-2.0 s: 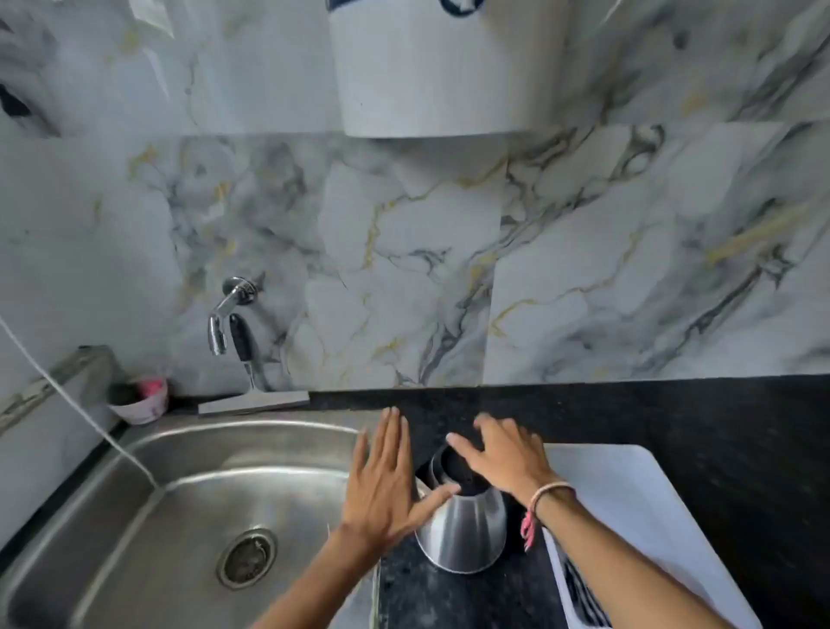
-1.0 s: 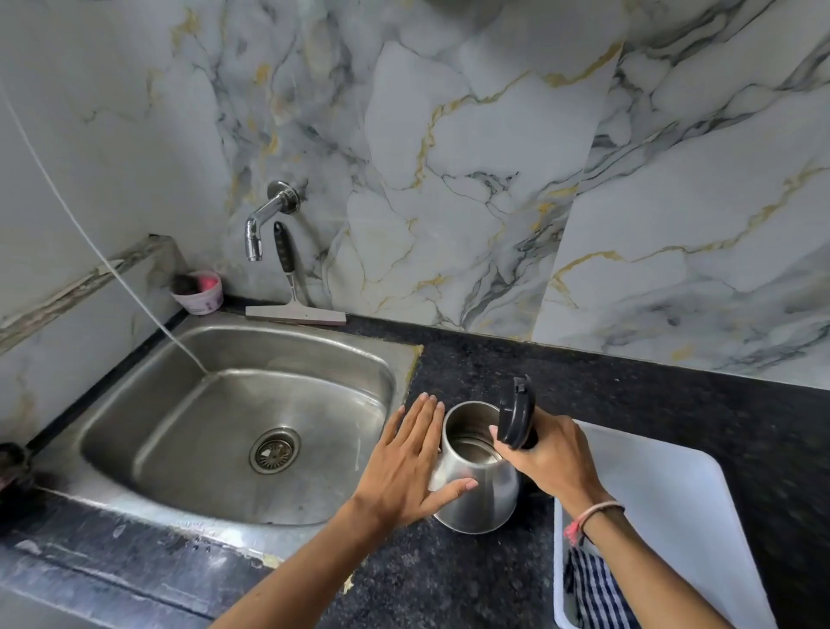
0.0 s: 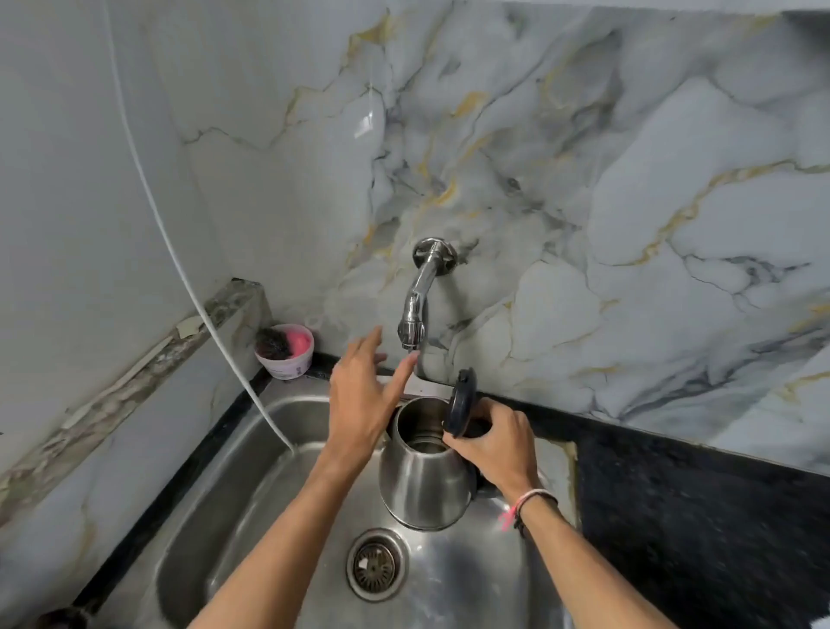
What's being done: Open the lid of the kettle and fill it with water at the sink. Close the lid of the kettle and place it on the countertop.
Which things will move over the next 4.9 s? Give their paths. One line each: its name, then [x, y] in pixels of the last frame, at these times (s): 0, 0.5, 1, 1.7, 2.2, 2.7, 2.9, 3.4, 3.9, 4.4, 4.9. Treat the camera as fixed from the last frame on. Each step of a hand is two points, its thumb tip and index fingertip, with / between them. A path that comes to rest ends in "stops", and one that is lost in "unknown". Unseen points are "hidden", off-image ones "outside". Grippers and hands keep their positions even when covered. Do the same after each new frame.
steel kettle with black hinged lid: [427, 467] [412, 427] [405, 420] [410, 421] [411, 425] [411, 429] [411, 429] [483, 470] outside outside outside
left hand: [417, 353]/[384, 330] [422, 331]/[412, 340] [412, 333]/[418, 332] [409, 330]/[421, 314] [409, 329]/[421, 315] [409, 331]/[419, 313] [417, 332]/[414, 320] [480, 429]/[437, 364] outside/[662, 552] outside/[708, 608] [758, 568]/[692, 509]
right hand: [443, 432]/[460, 424] [428, 392]/[447, 392] [423, 388]/[442, 386] [428, 391]/[449, 391] [430, 394]/[452, 394] [431, 397]/[452, 398] [430, 397]/[452, 397] [506, 442]/[527, 435] [776, 627]/[796, 614] outside [779, 562]/[748, 563]

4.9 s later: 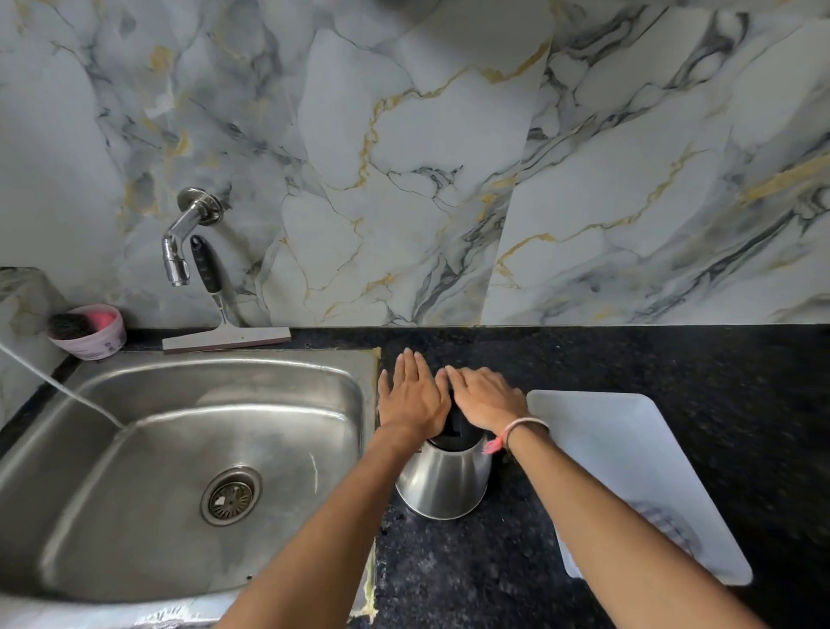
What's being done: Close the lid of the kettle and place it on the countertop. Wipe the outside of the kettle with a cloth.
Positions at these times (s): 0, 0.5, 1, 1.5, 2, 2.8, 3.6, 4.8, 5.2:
steel kettle with black hinged lid: [445, 460] [449, 462] [480, 459] [480, 459] [464, 455] [460, 458] [450, 462] [435, 429] [435, 430]
navy and white checked cloth: [661, 529] [661, 529] [733, 549] [752, 517] [496, 487] [513, 510] [443, 524] [417, 465] [411, 430]
left hand: [438, 369]/[413, 351] [431, 373]/[404, 350] [621, 513]/[618, 491] [625, 520]/[619, 498] [432, 470]/[424, 444] [456, 499]/[412, 498] [386, 514]/[369, 498] [401, 452]/[383, 431] [369, 384]/[401, 375]
right hand: [453, 363]/[456, 378] [457, 367]/[456, 382] [667, 533]/[631, 490] [630, 423]/[615, 413] [400, 386]/[393, 345] [395, 399]/[392, 336] [432, 392]/[445, 386] [391, 354]/[396, 311] [390, 352]/[401, 317]

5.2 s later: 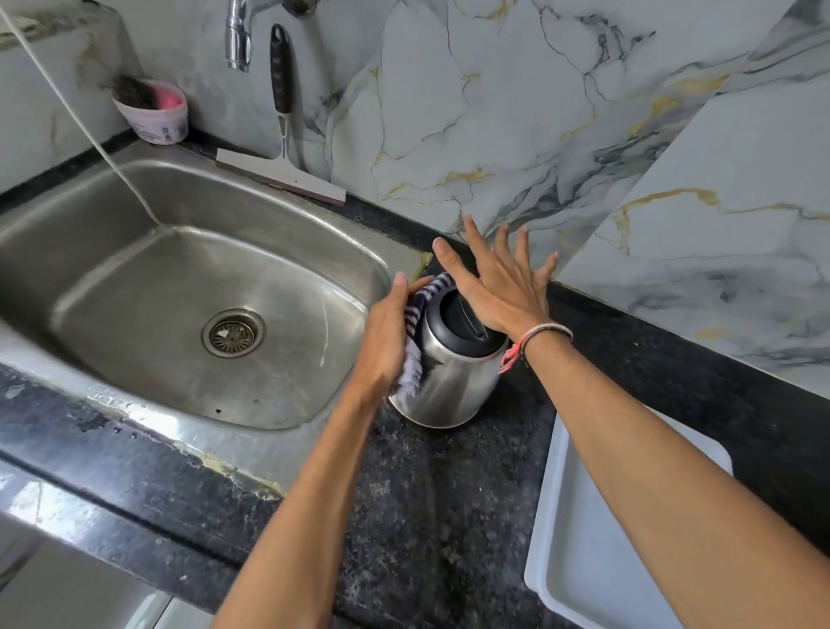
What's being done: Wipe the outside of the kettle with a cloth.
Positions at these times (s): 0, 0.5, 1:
steel kettle with black hinged lid: [450, 361] [455, 375] [545, 442]
navy and white checked cloth: [415, 331] [397, 407] [504, 387]
left hand: [398, 273]/[440, 282] [373, 368]/[389, 365] [527, 275]/[602, 364]
right hand: [439, 249]/[471, 219] [497, 259]/[531, 276] [617, 311]/[546, 326]

